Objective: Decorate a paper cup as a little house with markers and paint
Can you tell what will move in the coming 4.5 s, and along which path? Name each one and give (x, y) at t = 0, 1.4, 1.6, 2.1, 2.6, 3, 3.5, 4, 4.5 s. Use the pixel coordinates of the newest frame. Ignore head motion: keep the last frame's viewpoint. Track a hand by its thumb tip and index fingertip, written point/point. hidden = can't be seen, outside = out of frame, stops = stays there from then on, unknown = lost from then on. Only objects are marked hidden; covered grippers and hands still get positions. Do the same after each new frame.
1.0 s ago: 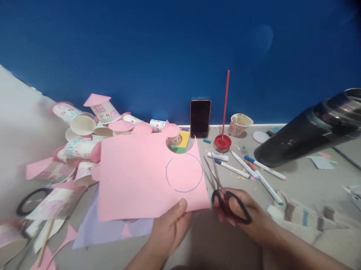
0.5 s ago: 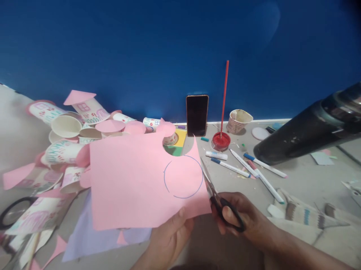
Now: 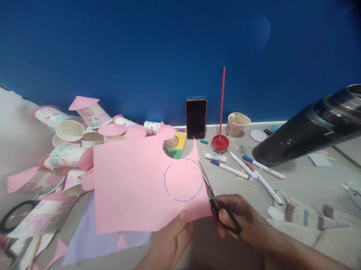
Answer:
pink paper sheet with drawn circle: (150, 185) (148, 186) (143, 188) (137, 194) (135, 199) stops
black-handled scissors: (218, 205) (217, 207) (217, 211) (215, 219) (215, 223) (215, 224) (216, 229) (216, 230) (215, 233)
left hand: (187, 207)/(196, 189) (189, 213)/(204, 192) (183, 218)/(195, 190) (172, 233)/(180, 197) (173, 247)/(184, 218) (168, 250)/(180, 218) unknown
right hand: (217, 212)/(220, 228) (218, 217)/(223, 233) (216, 221)/(223, 237) (210, 231)/(223, 243) (211, 238)/(222, 244) (207, 243)/(223, 247) (212, 247)/(222, 249) (215, 248)/(225, 252) (214, 256)/(222, 255)

